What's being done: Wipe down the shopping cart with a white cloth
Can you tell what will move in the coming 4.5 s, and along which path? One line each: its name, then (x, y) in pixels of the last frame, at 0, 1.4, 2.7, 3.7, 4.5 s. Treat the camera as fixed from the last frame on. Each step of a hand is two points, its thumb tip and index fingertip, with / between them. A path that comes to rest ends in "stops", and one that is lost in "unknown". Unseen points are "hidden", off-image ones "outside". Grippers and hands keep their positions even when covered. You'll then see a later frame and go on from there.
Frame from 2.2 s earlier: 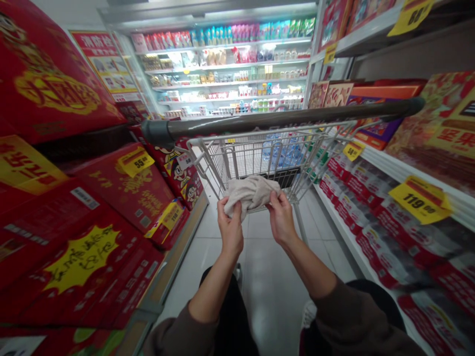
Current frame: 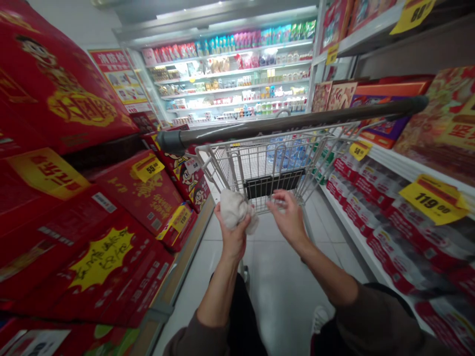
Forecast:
white cloth: (236, 210) (244, 193) (213, 181) (209, 181) (229, 190)
metal shopping cart: (267, 166) (269, 164) (263, 170) (257, 172) (259, 173)
left hand: (250, 214)/(226, 200) (254, 197)/(237, 187) (220, 192)/(217, 178) (216, 194)/(217, 179) (231, 196)/(235, 185)
right hand: (266, 199)/(271, 198) (307, 136)/(315, 124) (300, 140)/(311, 128) (295, 141)/(304, 131) (287, 143)/(299, 129)

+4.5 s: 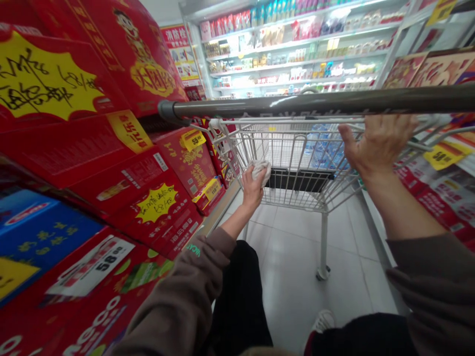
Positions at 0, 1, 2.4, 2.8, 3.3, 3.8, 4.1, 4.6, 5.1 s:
white cloth: (260, 172) (279, 168) (312, 168) (335, 152) (358, 159) (362, 168) (339, 168) (321, 176) (303, 174)
metal shopping cart: (295, 160) (302, 162) (305, 157) (303, 155) (303, 155) (303, 155) (300, 154) (304, 155) (307, 156)
left hand: (260, 178)/(266, 168) (279, 178)/(286, 166) (308, 178)/(321, 163) (326, 170)/(343, 154) (350, 174)/(369, 162) (356, 183)/(374, 175) (336, 186)/(353, 179) (312, 187)/(330, 184) (298, 186)/(315, 183)
right hand: (341, 129)/(362, 114) (359, 119)/(364, 106) (381, 110)/(355, 120) (398, 103)/(358, 120) (403, 98)/(360, 115) (412, 94)/(359, 118) (398, 98)/(360, 113) (397, 106)/(359, 121) (396, 112)/(359, 125)

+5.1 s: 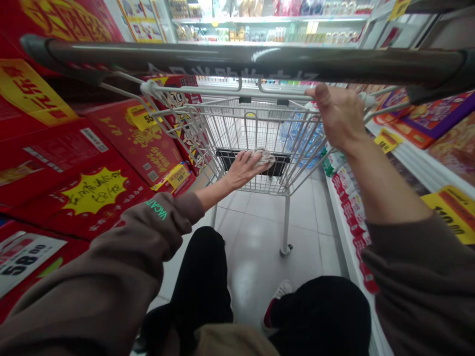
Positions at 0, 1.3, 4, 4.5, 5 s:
white cloth: (262, 159) (204, 157) (159, 146) (156, 136) (183, 163)
left hand: (258, 172)/(273, 168) (207, 167)/(211, 154) (175, 157)/(162, 143) (169, 154)/(158, 138) (188, 175)/(189, 160)
right hand: (324, 88)/(307, 107) (314, 98)/(307, 105) unknown

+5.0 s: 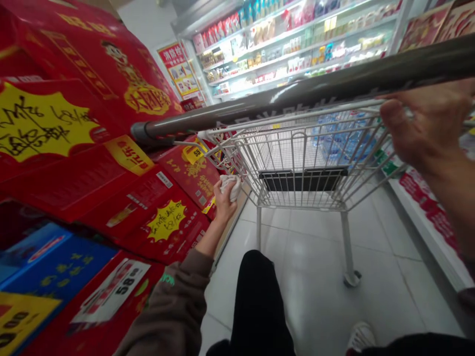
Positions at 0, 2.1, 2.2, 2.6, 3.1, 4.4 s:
white cloth: (230, 186) (234, 181) (235, 181) (233, 184) (234, 188) (250, 204)
left hand: (235, 197)/(235, 183) (243, 187)/(242, 179) (241, 189)/(244, 181) (240, 194)/(248, 185) (233, 196)/(239, 187) (247, 215)/(254, 202)

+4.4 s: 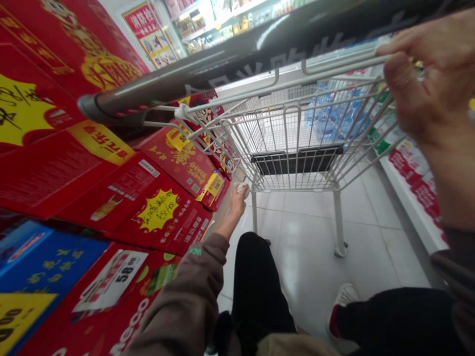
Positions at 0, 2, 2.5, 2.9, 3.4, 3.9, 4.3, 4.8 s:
white cloth: (243, 189) (259, 184) (267, 186) (275, 183) (279, 186) (288, 187) (298, 181) (307, 179)
metal shopping cart: (293, 132) (291, 133) (293, 134) (296, 132) (297, 134) (298, 135) (303, 134) (306, 137)
left hand: (240, 199)/(247, 186) (259, 197)/(267, 183) (267, 195)/(275, 181) (272, 192)/(283, 178) (278, 196)/(289, 181) (287, 196)/(297, 179) (294, 192)/(305, 175) (302, 191)/(316, 175)
right hand: (400, 61)/(373, 54) (406, 62)/(373, 52) (403, 57)/(375, 58) (403, 56)/(376, 59) (408, 54)/(377, 64) (407, 55)/(382, 66) (408, 57)/(384, 68) (410, 59)/(384, 68)

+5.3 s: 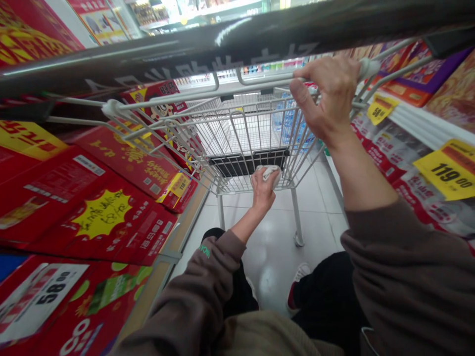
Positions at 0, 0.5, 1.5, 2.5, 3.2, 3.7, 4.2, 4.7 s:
white cloth: (270, 175) (273, 168) (277, 177) (294, 177) (292, 177) (318, 159) (319, 157) (321, 155)
left hand: (266, 188)/(278, 172) (269, 183)/(281, 166) (274, 191)/(285, 172) (290, 190)/(303, 172) (290, 189)/(302, 173) (313, 174)/(330, 159) unknown

